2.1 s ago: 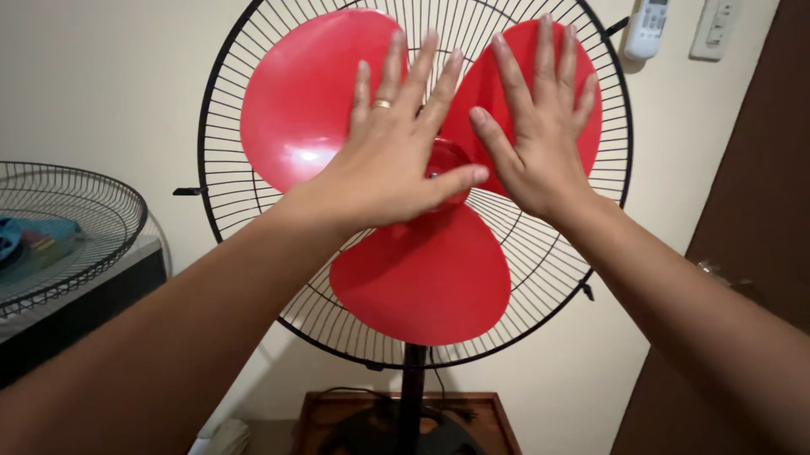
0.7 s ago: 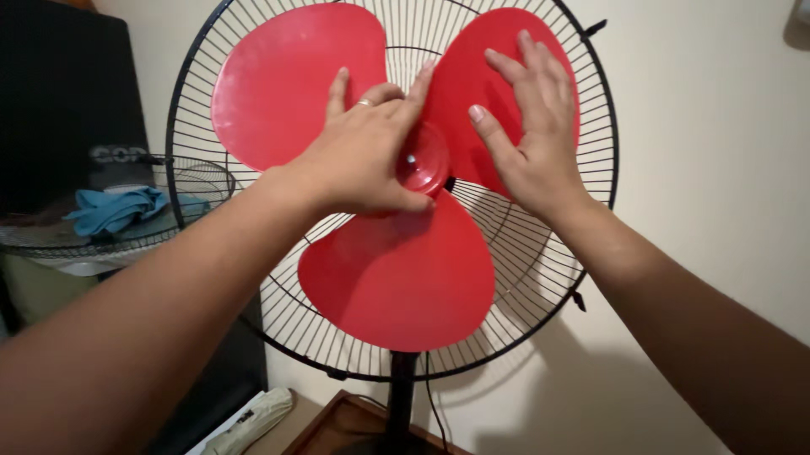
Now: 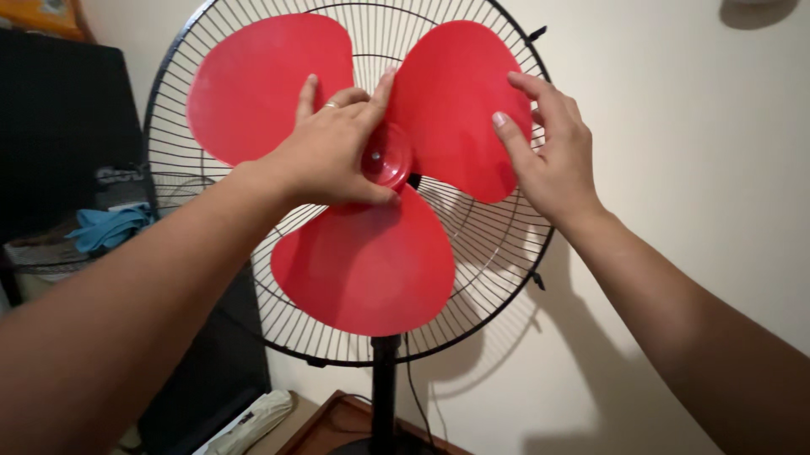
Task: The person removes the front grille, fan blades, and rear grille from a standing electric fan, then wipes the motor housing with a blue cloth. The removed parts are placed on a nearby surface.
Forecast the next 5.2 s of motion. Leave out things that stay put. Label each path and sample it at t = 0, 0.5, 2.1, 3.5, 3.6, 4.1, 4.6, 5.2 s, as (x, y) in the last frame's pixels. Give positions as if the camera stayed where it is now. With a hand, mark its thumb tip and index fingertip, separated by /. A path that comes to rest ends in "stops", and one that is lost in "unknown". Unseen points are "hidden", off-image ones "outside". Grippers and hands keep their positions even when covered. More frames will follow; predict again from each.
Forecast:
red three-blade fan propeller: (378, 157) (373, 156) (376, 170) (358, 187) (361, 192) (372, 192) (335, 188) (237, 194)
left hand: (387, 205)/(382, 69) (386, 205)/(374, 72) (392, 220)/(399, 83) (273, 201)/(275, 194) (276, 211)/(286, 206) (290, 250)/(304, 242) (392, 203)/(380, 186) (348, 195)/(358, 179)
right hand: (497, 118)/(511, 76) (698, 96)/(686, 78) unknown

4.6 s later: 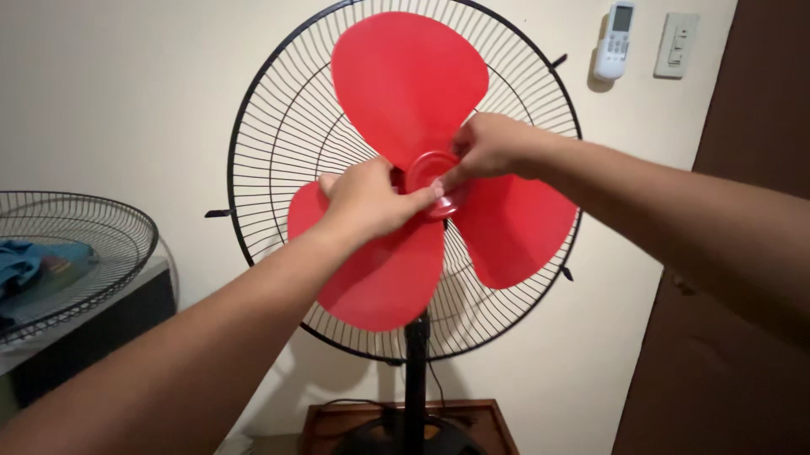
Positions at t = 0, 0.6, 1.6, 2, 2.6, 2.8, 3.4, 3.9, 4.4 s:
red three-blade fan propeller: (437, 185) (447, 186) outside (9, 159) (47, 202) (69, 206) (20, 277) stops
blue cloth: (25, 265) (25, 265) (25, 265) (25, 265) (0, 262) outside (15, 225) (46, 261) (8, 266)
left hand: (440, 195)/(399, 187) (434, 190)/(411, 180) outside outside outside outside outside outside (103, 160)/(109, 156)
right hand: (444, 192)/(462, 175) (461, 191)/(478, 161) (103, 106)/(77, 92) (89, 193)/(52, 176) (140, 217)/(113, 202) (139, 215)/(123, 207) (91, 273)/(93, 255) (80, 261)/(93, 238) (49, 242)/(44, 227)

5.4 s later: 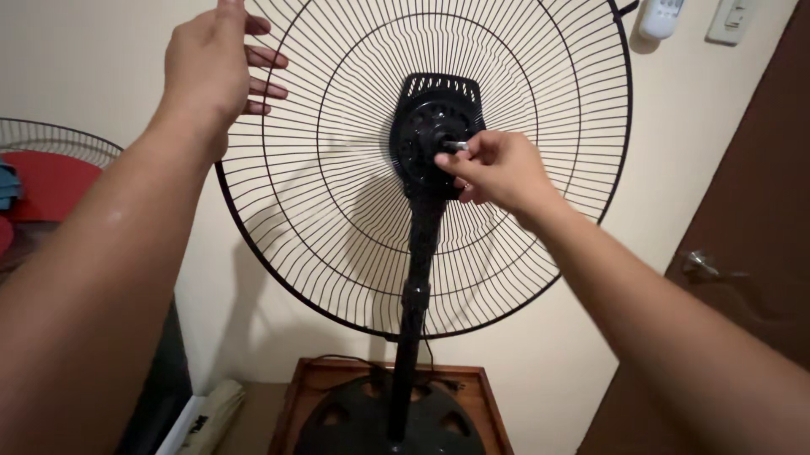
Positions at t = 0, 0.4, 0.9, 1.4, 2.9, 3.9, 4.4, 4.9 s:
black wire rear grille with center ring: (434, 143) (444, 144) (455, 152) (460, 148) (457, 148) (450, 147) (454, 144) (445, 146)
black plastic lock nut: (439, 143) (439, 143) (439, 143) (439, 143) (439, 143) (426, 143) (426, 139) (419, 143)
left hand: outside/(269, 35) outside/(275, 37) (247, 8)/(289, 44) outside/(290, 54) outside/(281, 49) outside/(284, 53) outside/(284, 50) outside/(287, 42)
right hand: (444, 160)/(462, 169) (447, 159)/(461, 159) (471, 173)/(474, 155) (692, 118)/(748, 71) (672, 122)/(658, 126) (415, 161)/(452, 126) (425, 164)/(434, 129) (404, 171)/(447, 95)

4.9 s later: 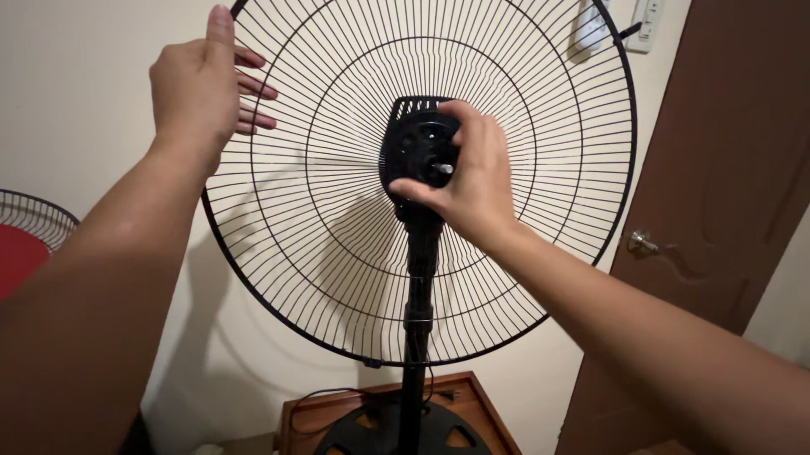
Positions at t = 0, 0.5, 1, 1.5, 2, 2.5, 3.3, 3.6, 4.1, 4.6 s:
right hand: (404, 192)/(443, 111) (421, 188)/(443, 114) (416, 195)/(448, 104) (410, 193)/(457, 102) (415, 194)/(446, 103) (407, 202)/(448, 113) (404, 196)/(445, 109) (403, 195)/(442, 108) (417, 198)/(423, 113) (408, 197)/(438, 114)

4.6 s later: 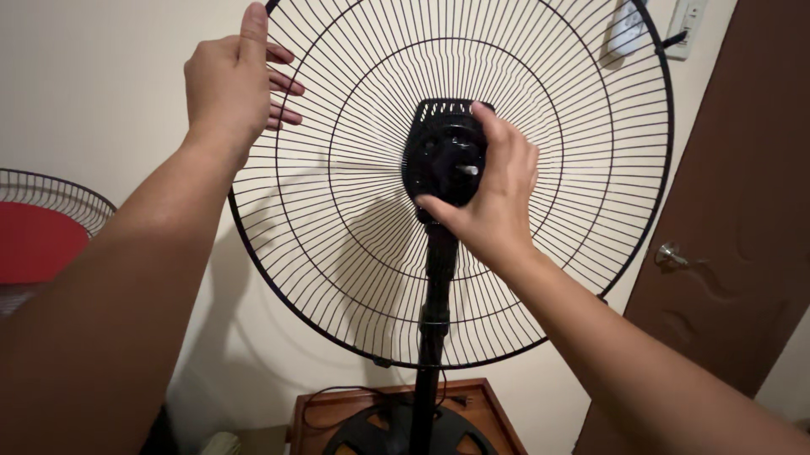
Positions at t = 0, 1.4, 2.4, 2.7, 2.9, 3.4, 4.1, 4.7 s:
left hand: (256, 4)/(290, 64) (272, 34)/(284, 65) stops
right hand: (433, 198)/(469, 115) (436, 186)/(458, 116) (431, 200)/(483, 109) (437, 186)/(466, 117) (442, 196)/(481, 123) (434, 190)/(485, 110) (452, 200)/(467, 123) (435, 188)/(480, 112)

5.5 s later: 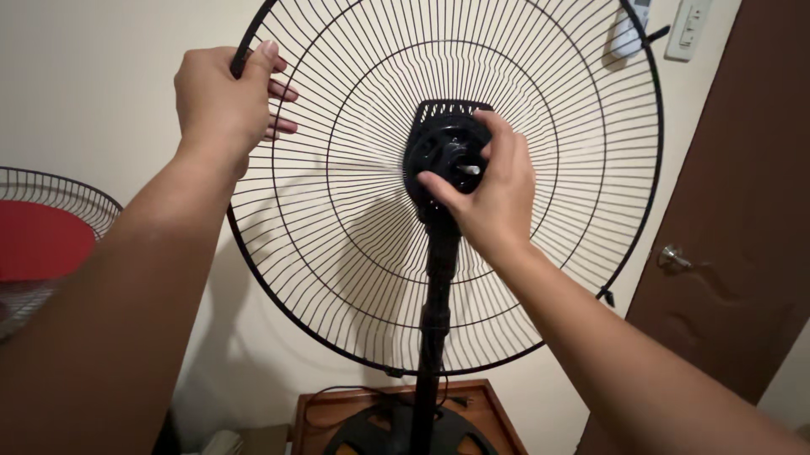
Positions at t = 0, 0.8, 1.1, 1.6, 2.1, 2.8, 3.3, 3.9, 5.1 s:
black wire rear grille with center ring: (449, 163) (451, 164) (450, 165) (453, 170) (450, 168) (458, 166) (374, 103) (94, 87) outside
black plastic lock nut: (462, 168) (462, 168) (459, 170) (464, 175) (466, 173) (576, 135) (520, 53) (121, 74) outside
left hand: (270, 43)/(283, 75) (273, 42)/(287, 72) (272, 40)/(285, 73) (272, 41)/(285, 73) (272, 42)/(283, 74) (260, 22)/(274, 55) outside/(90, 44) outside outside
right hand: (430, 189)/(481, 112) (425, 194)/(490, 114) (449, 207)/(459, 131) (451, 206)/(461, 128) (444, 203)/(466, 142) (549, 180)/(566, 104) (505, 96)/(524, 51) (135, 129)/(92, 9) outside

